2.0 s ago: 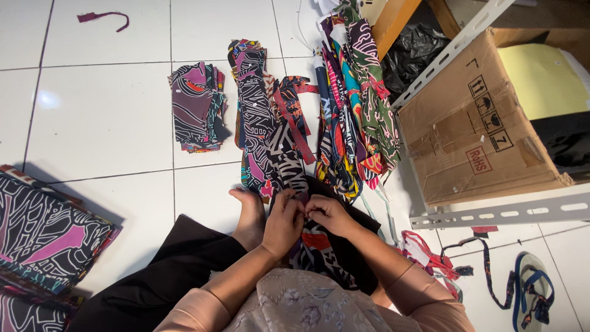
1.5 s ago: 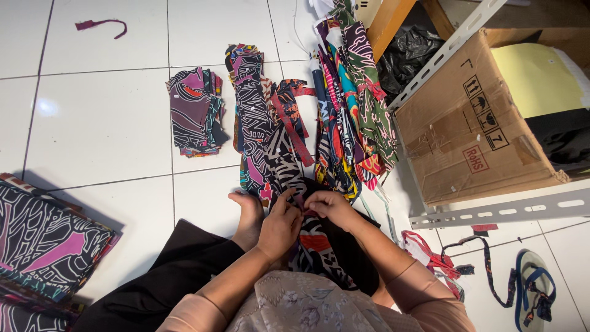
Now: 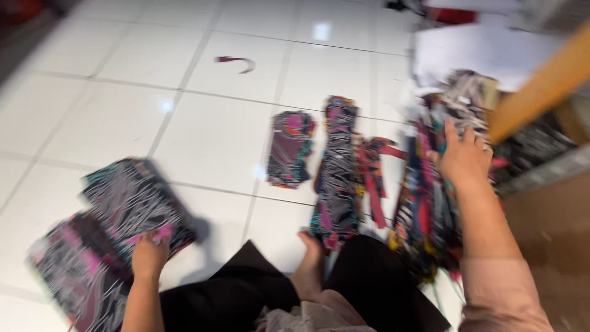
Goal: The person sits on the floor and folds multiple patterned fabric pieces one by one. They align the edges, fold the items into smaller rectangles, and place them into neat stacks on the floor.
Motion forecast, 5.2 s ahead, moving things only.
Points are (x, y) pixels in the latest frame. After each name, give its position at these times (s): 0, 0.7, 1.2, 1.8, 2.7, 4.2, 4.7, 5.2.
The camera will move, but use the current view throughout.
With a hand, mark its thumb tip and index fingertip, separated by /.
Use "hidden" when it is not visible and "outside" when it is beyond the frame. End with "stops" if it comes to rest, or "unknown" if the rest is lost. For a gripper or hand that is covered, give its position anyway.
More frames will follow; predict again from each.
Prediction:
black panel with white lines and magenta patch: (136, 208) (135, 211) (139, 212) (227, 199) hidden hidden hidden hidden
black and purple panel with white tag: (78, 275) (78, 275) (71, 279) (129, 235) (231, 189) (255, 214) stops
small mauve fabric piece with orange motif: (289, 148) (289, 148) (289, 148) (289, 148) (279, 131) (205, 176) (236, 171) (252, 161)
long black, white and purple fabric: (338, 175) (338, 175) (338, 175) (338, 175) (338, 175) (338, 175) (334, 161) (341, 155)
left hand: (170, 234)/(156, 233) (156, 243)/(151, 247) (120, 275)/(105, 274) (165, 269)/(171, 252) (237, 218)/(233, 215) (217, 202)/(195, 197) (246, 199)/(224, 183) (328, 206)/(319, 201)
right hand: (420, 159)/(440, 124) (176, 224)/(184, 213) (170, 206)/(179, 205) (208, 231)/(204, 234) (258, 162)/(272, 146) (237, 194)/(239, 182) (324, 168)/(331, 163) (343, 182)/(351, 164)

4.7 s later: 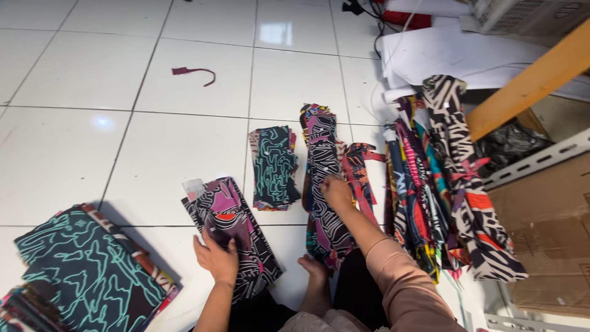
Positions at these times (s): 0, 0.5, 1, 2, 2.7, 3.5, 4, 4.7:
small mauve fabric piece with orange motif: (226, 221) (245, 208) stops
long black, white and purple fabric: (325, 184) (331, 175) (333, 172) (333, 189) (335, 181) (340, 165) (342, 165) (336, 167)
left hand: (235, 242)/(206, 229) (322, 231)/(311, 225) (319, 207)/(319, 204) (324, 206)/(324, 194) (317, 228)/(308, 229) (310, 203)/(316, 205) (316, 188)/(322, 197) (305, 182)/(311, 182)
right hand: (314, 192)/(320, 185) (335, 203)/(340, 183) (351, 209)/(335, 180) (334, 152)/(333, 143) (337, 167)/(344, 151) (348, 188)/(342, 188) (352, 188)/(344, 190) (362, 168)/(341, 180)

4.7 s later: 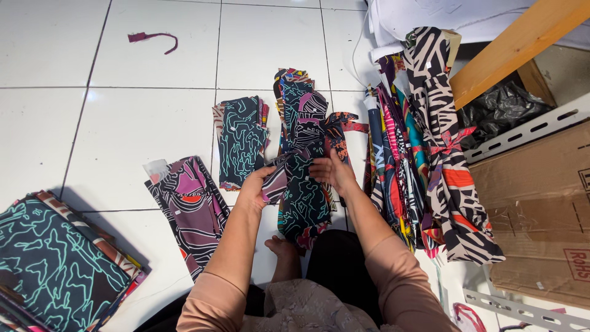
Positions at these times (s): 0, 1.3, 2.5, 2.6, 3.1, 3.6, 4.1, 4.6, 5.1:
long black, white and purple fabric: (302, 152) (197, 211) (199, 224) (199, 224) (199, 224) (199, 224) (199, 224) (199, 224) (207, 225)
red fabric tie strip: hidden hidden (339, 164) (337, 164) (336, 158) (337, 156) (335, 166) (348, 280) (377, 267)
left hand: (273, 169)/(280, 169) (218, 262)/(209, 252) (195, 261)/(184, 253) (200, 268)/(191, 258) (216, 282)/(209, 269) (232, 285)/(225, 272) (262, 278)/(242, 253) (268, 274)/(268, 259) (195, 238)/(190, 237)
right hand: (335, 149)/(315, 163) (193, 177)/(186, 157) (343, 179)/(350, 178) (343, 178)/(349, 179) (349, 165)/(355, 164) (350, 163)/(352, 162) (333, 185)/(333, 186) (363, 279)/(361, 265) (223, 224)/(239, 208)

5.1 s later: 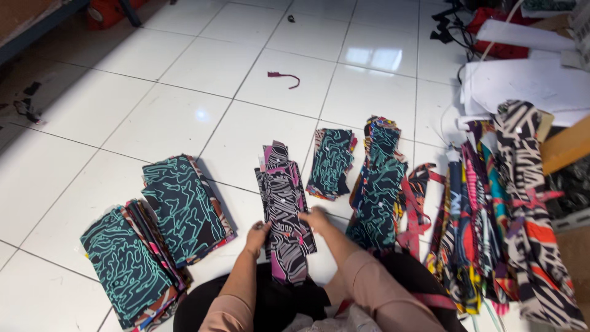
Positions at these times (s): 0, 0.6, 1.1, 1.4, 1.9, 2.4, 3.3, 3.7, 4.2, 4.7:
long black, white and purple fabric: (285, 210) (275, 211) (386, 199) (430, 290) (427, 289) (429, 294) (422, 294) (423, 285) (416, 283) (423, 282)
red fabric tie strip: (431, 301) (431, 301) (431, 301) (431, 301) (448, 263) (393, 281) (398, 267) (388, 262) (388, 274) (404, 268)
left hand: (272, 218)/(265, 218) (273, 208)/(274, 206) (383, 186)/(371, 162) (433, 279)/(416, 256) (424, 295)/(396, 271) (372, 288)/(372, 284) (411, 268)/(404, 269) (382, 252)/(376, 249) (370, 258)/(373, 235) (328, 214)/(332, 216)
right hand: (296, 215)/(311, 207) (278, 228)/(286, 206) (404, 255)/(415, 215) (439, 324)/(437, 314) (451, 260)/(451, 263) (412, 284)/(411, 277) (409, 298)/(401, 285) (404, 298)/(398, 281) (405, 289)/(401, 277) (414, 282)/(413, 272)

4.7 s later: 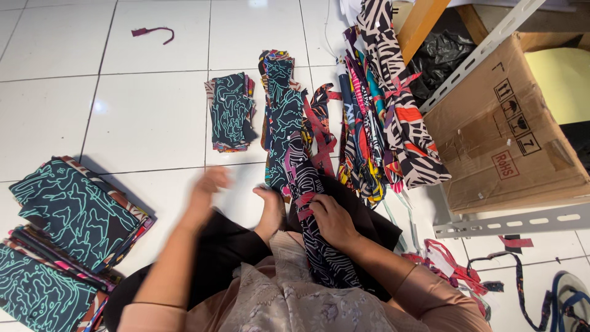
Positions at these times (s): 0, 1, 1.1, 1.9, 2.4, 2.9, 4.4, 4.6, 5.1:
long black, white and purple fabric: (314, 212) (313, 212) (315, 214) (316, 213) (313, 216) (314, 214) (315, 224) (315, 218) (312, 214)
red fabric tie strip: (305, 205) (308, 209) (313, 209) (308, 212) (307, 215) (306, 213) (308, 223) (312, 218) (303, 218)
left hand: (223, 184)/(230, 184) (283, 208)/(286, 184) (312, 219)/(311, 204) (221, 190)/(220, 179) (294, 210)/(293, 207) (164, 172)/(144, 160) (209, 182)/(201, 176) (304, 222)/(298, 218) (290, 223)/(288, 225)
right hand: (315, 213)/(311, 205) (319, 210)/(316, 205) (321, 203)/(319, 199) (317, 210)/(317, 213) (317, 211)/(316, 213) (317, 210)/(316, 212) (315, 210)/(316, 216) (315, 208)/(314, 215) (327, 205)/(328, 203)

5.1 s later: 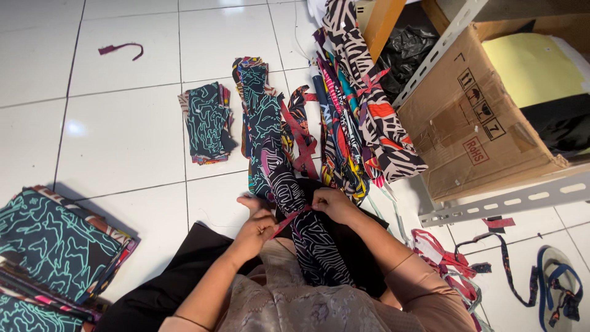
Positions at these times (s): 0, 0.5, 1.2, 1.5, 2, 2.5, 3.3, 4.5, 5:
long black, white and purple fabric: (301, 214) (301, 209) (304, 213) (299, 209) (297, 211) (298, 210) (302, 208) (370, 75) hidden
red fabric tie strip: (291, 219) (306, 198) (301, 211) (294, 205) (282, 198) (294, 204) (301, 204) (390, 67) hidden
left hand: (278, 225)/(276, 226) (300, 204)/(306, 197) (294, 210)/(301, 202) (291, 205)/(296, 200) (289, 199)/(284, 189) (295, 209)/(293, 196) (287, 212)/(281, 208) (161, 220)/(165, 213) (87, 276)/(65, 288)
right hand: (316, 204)/(316, 202) (316, 207)/(319, 206) (310, 204)/(302, 193) (304, 210)/(303, 196) (302, 211)/(294, 205) (305, 209)/(304, 207) (310, 199)/(312, 195) (367, 92)/(378, 60) (208, 194)/(206, 178)

